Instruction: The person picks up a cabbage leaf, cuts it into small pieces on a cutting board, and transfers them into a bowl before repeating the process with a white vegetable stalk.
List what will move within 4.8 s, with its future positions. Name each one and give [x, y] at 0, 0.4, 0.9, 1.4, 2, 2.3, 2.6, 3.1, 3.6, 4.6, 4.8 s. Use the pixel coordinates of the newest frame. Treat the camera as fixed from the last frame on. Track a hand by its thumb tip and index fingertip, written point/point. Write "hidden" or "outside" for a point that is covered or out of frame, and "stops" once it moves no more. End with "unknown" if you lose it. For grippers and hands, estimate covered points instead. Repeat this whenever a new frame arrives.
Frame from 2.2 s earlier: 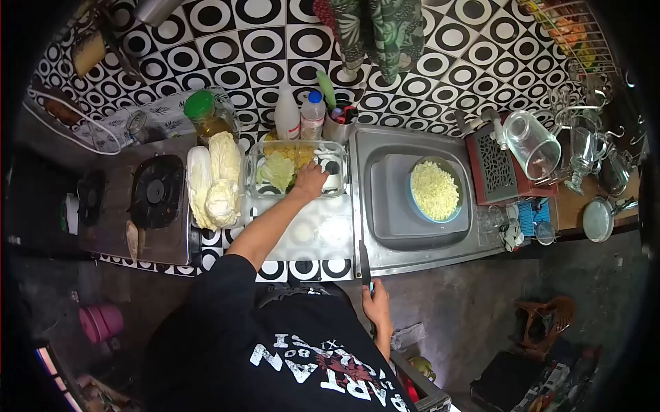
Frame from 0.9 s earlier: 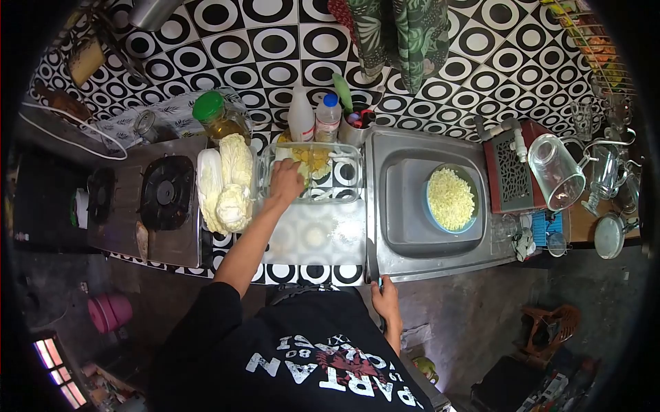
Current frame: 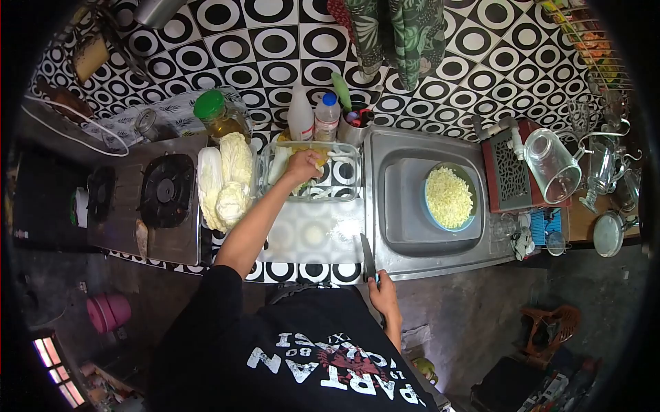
knife with blue handle: [369, 261] [369, 260] [354, 262] [345, 248] [337, 247] [337, 246] [335, 239] [337, 238] [334, 238] stops
small pale cabbage leaf piece: hidden [328, 167] [317, 229] [327, 237] [329, 233] stops
left hand: [319, 174]/[318, 160] [330, 179]/[330, 169] [311, 243]/[311, 230] [327, 242]/[331, 233] [326, 233]/[328, 230] stops
right hand: [372, 279]/[376, 275] [370, 279]/[375, 276] [358, 284]/[362, 281] [349, 267]/[352, 259] [342, 281]/[343, 249] [346, 277]/[342, 248] [344, 273]/[341, 243] [341, 278]/[343, 243] [342, 276]/[341, 243] stops

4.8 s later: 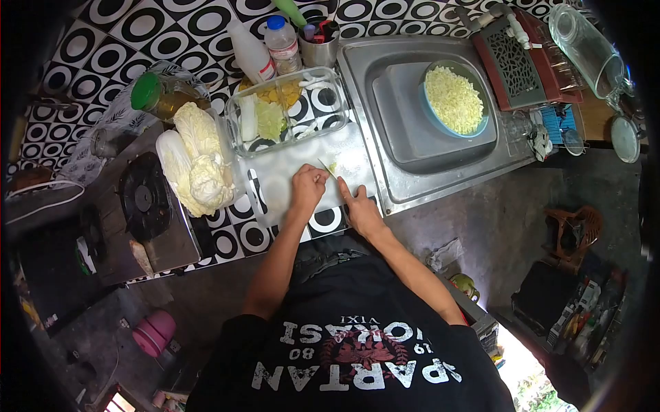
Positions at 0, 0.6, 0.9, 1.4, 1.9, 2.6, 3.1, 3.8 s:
knife with blue handle: [333, 176] [334, 179] [329, 174] [332, 179] [330, 182] stops
left hand: [324, 177]/[325, 174] [323, 177]/[323, 174] [323, 178]/[324, 174] [321, 180]/[320, 174] [319, 181]/[319, 176] [317, 184]/[318, 181] stops
right hand: [353, 214]/[340, 179] [355, 220]/[343, 181] [350, 215]/[337, 179] [354, 218]/[341, 181] [352, 219]/[337, 185] stops

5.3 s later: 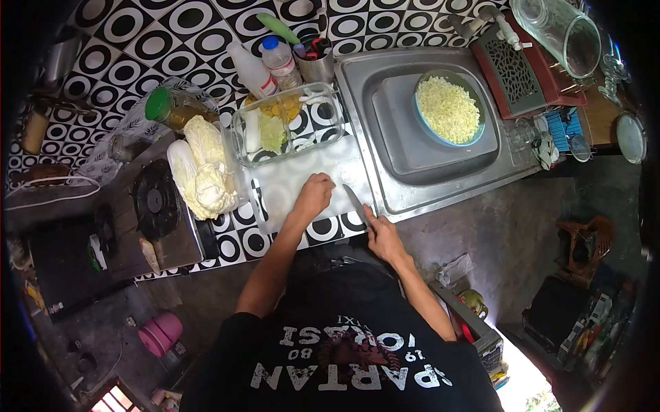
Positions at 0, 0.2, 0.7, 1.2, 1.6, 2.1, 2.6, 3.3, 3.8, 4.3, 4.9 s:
knife with blue handle: [356, 205] [350, 195] [341, 191] [337, 189] [336, 187] [343, 194] [335, 189] [333, 191] [334, 195] [326, 195] [324, 191]
left hand: [328, 190]/[332, 183] [327, 191]/[331, 183] [328, 189]/[326, 178] [328, 187]/[328, 183] [328, 188]/[328, 184] [328, 191]/[326, 183] [325, 188]/[327, 185] [322, 191]/[322, 185] [321, 192]/[323, 188] [318, 194]/[319, 189] [320, 197]/[317, 184]
right hand: [372, 230]/[366, 204] [365, 223]/[358, 196] [360, 223]/[348, 193] [354, 227]/[343, 192] [352, 228]/[342, 191] [362, 229]/[350, 198] [351, 229]/[341, 193] [352, 229]/[340, 193] [349, 235]/[339, 198] [342, 235]/[331, 199] [337, 223]/[333, 193]

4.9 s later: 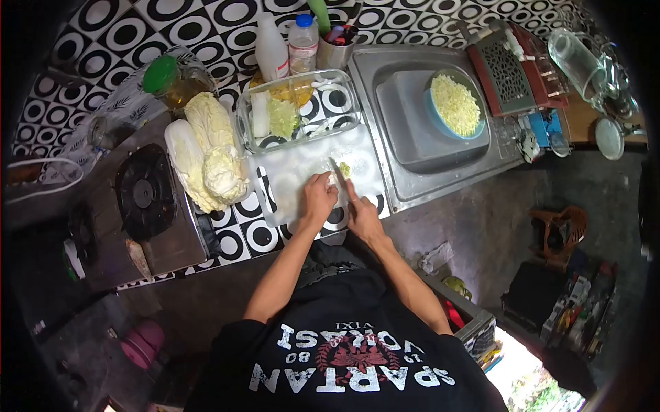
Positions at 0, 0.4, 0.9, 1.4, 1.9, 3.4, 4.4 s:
knife with blue handle: [340, 178] [362, 180] [350, 177] [366, 177] [472, 119] [484, 121] [484, 140]
small pale cabbage leaf piece: [343, 170] [345, 169] [347, 169] [409, 135] [470, 103] hidden hidden
left hand: [334, 186]/[331, 172] [341, 180]/[335, 168] [355, 174]/[339, 148] [375, 156]/[356, 131] [474, 109]/[466, 84] [459, 128]/[456, 116] [464, 131]/[464, 124]
right hand: [353, 211]/[350, 180] [370, 201]/[373, 183] [353, 206]/[357, 190] [366, 197]/[366, 192] [475, 143]/[479, 125] [500, 135]/[489, 125] [493, 155]/[490, 144]

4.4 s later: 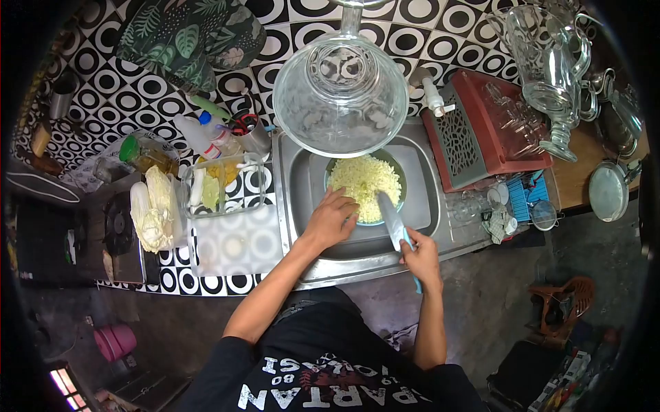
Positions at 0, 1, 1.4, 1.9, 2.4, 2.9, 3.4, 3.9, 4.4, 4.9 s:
knife with blue handle: [394, 225] [411, 263] [391, 289] [314, 242] [253, 257] [270, 255] [259, 260] [263, 267] [239, 248] [269, 257]
left hand: [354, 217]/[358, 208] [358, 242]/[356, 228] [350, 255]/[349, 243] [297, 273]/[296, 264] [214, 280]/[208, 271] [212, 283]/[207, 272] [212, 285]/[208, 272] [209, 283]/[208, 272] stops
right hand: [404, 243]/[405, 229] [402, 285]/[406, 273] [391, 315]/[393, 303] [317, 270]/[318, 260] [259, 279]/[255, 262] [262, 275]/[272, 263] [251, 284]/[255, 269] [261, 291]/[264, 279] [237, 274]/[244, 258] [265, 282]/[272, 266]

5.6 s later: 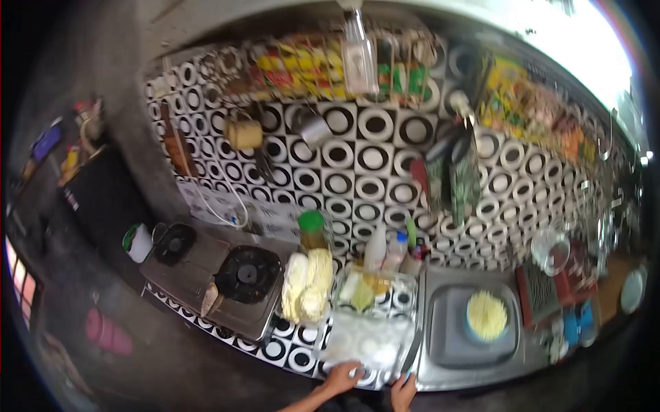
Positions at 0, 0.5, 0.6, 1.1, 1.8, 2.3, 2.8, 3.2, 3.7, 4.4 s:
knife with blue handle: [411, 355] [424, 356] [422, 359] [406, 355] [394, 347] [398, 349] [408, 347] [414, 347] stops
white cabbage stalk: [350, 287] [350, 287] [350, 287] [351, 286] [360, 282] [358, 274] [357, 284] stops
left hand: [362, 373]/[361, 365] [388, 310]/[385, 303] [379, 301]/[372, 292] [365, 305]/[359, 295] [356, 277]/[352, 282] [362, 276]/[352, 267] [358, 293]/[349, 276] [358, 287]/[359, 261] [359, 277]/[367, 268] [357, 287]/[353, 276]
right hand: [401, 375]/[407, 373] [428, 375]/[434, 367] [428, 376]/[433, 368] [414, 373]/[418, 366] [397, 366]/[398, 368] [402, 367]/[405, 368] [411, 366]/[413, 368] [418, 366]/[418, 367] [425, 365]/[425, 365] [423, 367]/[424, 369]

